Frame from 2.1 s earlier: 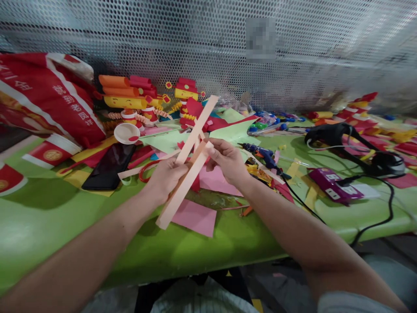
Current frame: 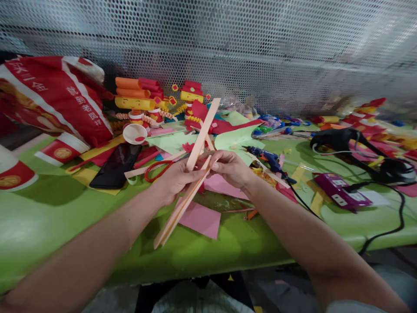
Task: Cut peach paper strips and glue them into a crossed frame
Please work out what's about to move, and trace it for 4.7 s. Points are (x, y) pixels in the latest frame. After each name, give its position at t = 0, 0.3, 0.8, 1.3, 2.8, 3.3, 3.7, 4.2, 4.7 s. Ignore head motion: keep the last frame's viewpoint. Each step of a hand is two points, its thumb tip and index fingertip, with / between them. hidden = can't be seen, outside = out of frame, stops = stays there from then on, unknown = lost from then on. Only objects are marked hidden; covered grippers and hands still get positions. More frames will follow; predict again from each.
peach paper strip: (181, 204) (181, 206) (181, 202) (189, 191) (209, 164) (224, 147) (220, 152) (224, 147) (193, 140)
peach paper strip: (203, 134) (204, 137) (205, 135) (215, 144) (214, 142) (201, 138) (207, 150) (214, 147) (226, 142)
left hand: (211, 172)/(212, 158) (208, 173)/(209, 167) (206, 170)/(205, 165) (203, 180)/(203, 186) (208, 173)/(207, 180) (199, 164)/(203, 168) (209, 179)/(212, 178) (199, 161)/(199, 165) (173, 141)/(171, 146)
right hand: (211, 167)/(211, 166) (207, 167)/(206, 158) (211, 162)/(204, 154) (214, 151)/(219, 149) (207, 157)/(207, 165) (217, 148)/(216, 152) (213, 153)/(212, 156) (221, 144)/(222, 149) (234, 132)/(234, 140)

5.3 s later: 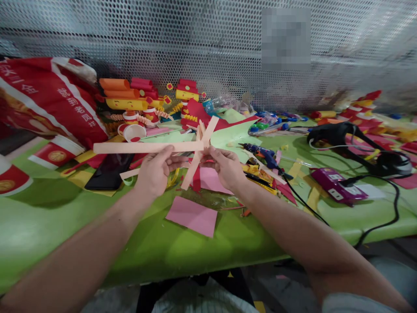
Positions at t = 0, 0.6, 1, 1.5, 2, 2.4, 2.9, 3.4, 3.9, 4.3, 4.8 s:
peach paper strip: (150, 148) (162, 153) (152, 149) (177, 161) (168, 149) (179, 158) (174, 151) (163, 144) (151, 134) (168, 144) (174, 149)
peach paper strip: (199, 153) (187, 148) (175, 138) (224, 140) (237, 134) (232, 136) (235, 127) (225, 133) (230, 137) (197, 164) (197, 170)
left hand: (174, 147)/(177, 150) (188, 157)/(191, 162) (179, 153)/(180, 153) (198, 179)/(203, 181) (189, 167)/(196, 166) (197, 173)/(197, 180) (190, 165)/(192, 171) (183, 158)/(184, 165) (193, 164)/(194, 168) (198, 168)/(198, 174) (197, 171)/(198, 174)
right hand: (207, 148)/(203, 155) (198, 177)/(194, 177) (197, 156)/(189, 178) (202, 151)/(200, 165) (220, 131)/(213, 142) (216, 140)/(205, 144) (204, 152)/(206, 157) (195, 165)/(199, 166) (195, 159)/(199, 163) (200, 190)/(197, 183) (197, 174)/(198, 170)

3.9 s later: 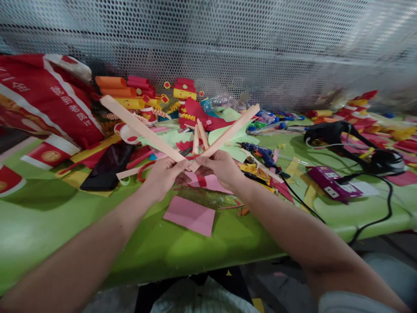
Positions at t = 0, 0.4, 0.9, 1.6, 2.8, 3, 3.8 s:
peach paper strip: (147, 133) (165, 143) (171, 148) (175, 149) (179, 153) (182, 152) (179, 139)
peach paper strip: (227, 136) (195, 163) (195, 170) (194, 171) (193, 170) (195, 169) (192, 171)
black smartphone: (108, 167) (108, 167) (108, 167) (108, 167) (124, 164) (144, 164) (147, 164)
left hand: (191, 163)/(191, 167) (195, 168)/(196, 174) (195, 170)/(196, 174) (172, 160)/(173, 165) (138, 155)/(126, 148) (156, 157)/(144, 147) (193, 165)/(192, 174)
right hand: (193, 159)/(196, 162) (197, 189)/(195, 183) (195, 174)/(196, 170) (191, 177)/(191, 178) (192, 175)/(192, 176) (191, 174)/(192, 174) (185, 173)/(189, 176)

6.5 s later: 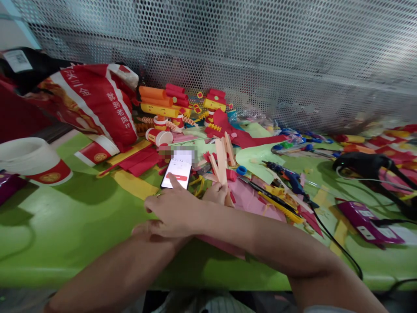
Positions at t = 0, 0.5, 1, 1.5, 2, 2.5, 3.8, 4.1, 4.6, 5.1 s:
peach paper strip: hidden (220, 172) (215, 165) (217, 166) (217, 167) (216, 164) (222, 157) (226, 157) (224, 157) (217, 157)
peach paper strip: hidden (217, 174) hidden hidden hidden hidden (212, 166) (220, 163) (250, 165) (249, 170)
right hand: (131, 236)/(151, 214) (239, 182)/(236, 184) (229, 199)/(222, 188) (229, 199)/(224, 194) (230, 201)/(225, 195) (231, 199)/(229, 194) (232, 190)/(230, 186) (231, 197)/(231, 200) (235, 185)/(231, 189) (234, 186)/(230, 190)

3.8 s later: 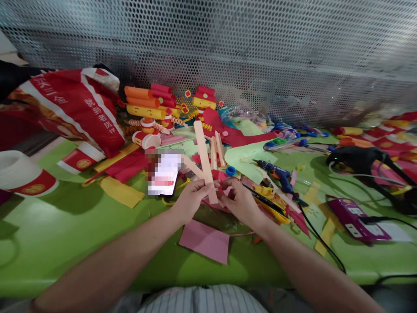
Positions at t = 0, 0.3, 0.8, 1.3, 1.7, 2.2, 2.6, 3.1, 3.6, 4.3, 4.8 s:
peach paper strip: (197, 170) (205, 168) (234, 170) (233, 175) (239, 171) (247, 170) (250, 169) (251, 167) (252, 169) (219, 174) (218, 176)
left hand: (218, 185)/(220, 188) (223, 191)/(225, 194) (222, 190)/(222, 201) (216, 183)/(215, 193) (218, 186)/(215, 193) (220, 190)/(217, 193) (220, 190)/(218, 196) (220, 191)/(219, 197) (216, 187)/(216, 195) (219, 185)/(215, 194) (221, 192)/(221, 196)
right hand: (219, 194)/(217, 189) (217, 201)/(218, 204) (219, 191)/(216, 193) (217, 192)/(216, 194) (220, 188)/(219, 191) (216, 195)/(215, 200) (215, 194)/(216, 198) (215, 194)/(216, 197) (219, 188)/(217, 194) (220, 192)/(222, 200) (279, 175)/(286, 184)

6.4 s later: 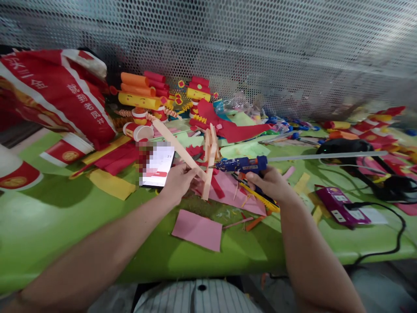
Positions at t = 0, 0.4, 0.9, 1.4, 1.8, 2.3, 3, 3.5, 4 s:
peach paper strip: (179, 149) (177, 147) (178, 147) (178, 147) (178, 147) (178, 146) (178, 146) (179, 145) (189, 153)
blue hot glue gun: (246, 166) (239, 173) (238, 173) (239, 173) (239, 173) (240, 172) (272, 156) (263, 162) (269, 168)
right hand: (242, 175)/(249, 181) (237, 182)/(243, 185) (237, 182)/(243, 185) (236, 182)/(243, 186) (236, 181)/(243, 186) (238, 181)/(245, 186) (267, 155)/(272, 168) (261, 157)/(266, 166) (215, 183)/(211, 182)

